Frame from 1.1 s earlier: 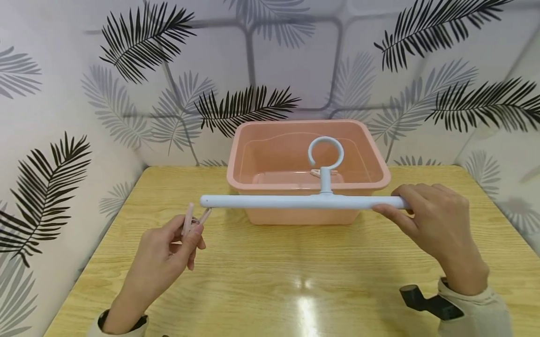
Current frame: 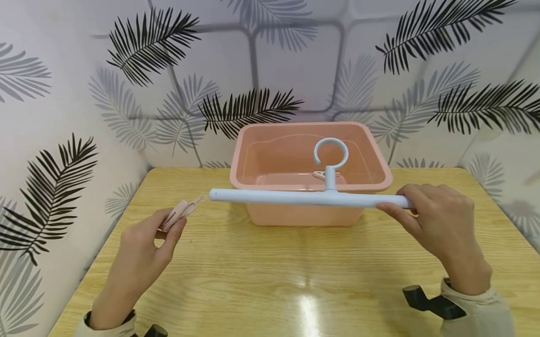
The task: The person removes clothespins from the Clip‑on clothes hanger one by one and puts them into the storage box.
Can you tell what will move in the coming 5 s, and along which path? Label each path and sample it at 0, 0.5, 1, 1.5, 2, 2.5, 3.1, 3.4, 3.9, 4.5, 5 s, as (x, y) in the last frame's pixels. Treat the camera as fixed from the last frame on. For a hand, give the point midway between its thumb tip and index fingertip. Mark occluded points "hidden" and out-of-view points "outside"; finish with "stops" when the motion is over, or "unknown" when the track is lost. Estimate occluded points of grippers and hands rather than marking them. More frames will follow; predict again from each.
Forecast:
pale pink clothespin with hook: (179, 213) (180, 200) (183, 197) (189, 186) (205, 172) (225, 155) (245, 145) (251, 140) (254, 135) (263, 120) (270, 139)
left hand: (191, 218) (192, 205) (195, 202) (200, 193) (214, 181) (234, 166) (253, 154) (259, 150) (261, 145) (268, 135) (274, 147)
right hand: (384, 202) (386, 202) (386, 203) (384, 204) (384, 204) (386, 203) (386, 205) (390, 205) (391, 208) (393, 207) (397, 207)

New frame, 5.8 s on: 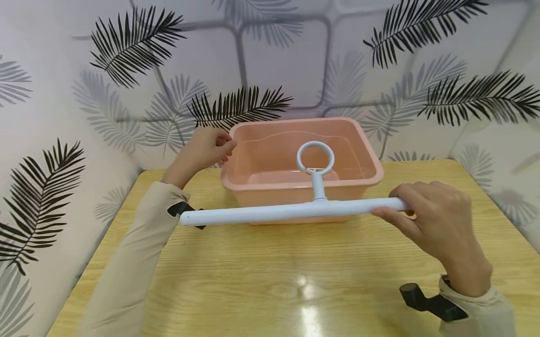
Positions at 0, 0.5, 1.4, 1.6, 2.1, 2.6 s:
light blue clothes hanger: (320, 207) (317, 208) (303, 258) (299, 267) stops
left hand: (240, 148) (221, 180) (224, 268) (228, 272) (240, 267) (242, 266)
right hand: (378, 206) (374, 206) (354, 248) (346, 258) (345, 262) (344, 264)

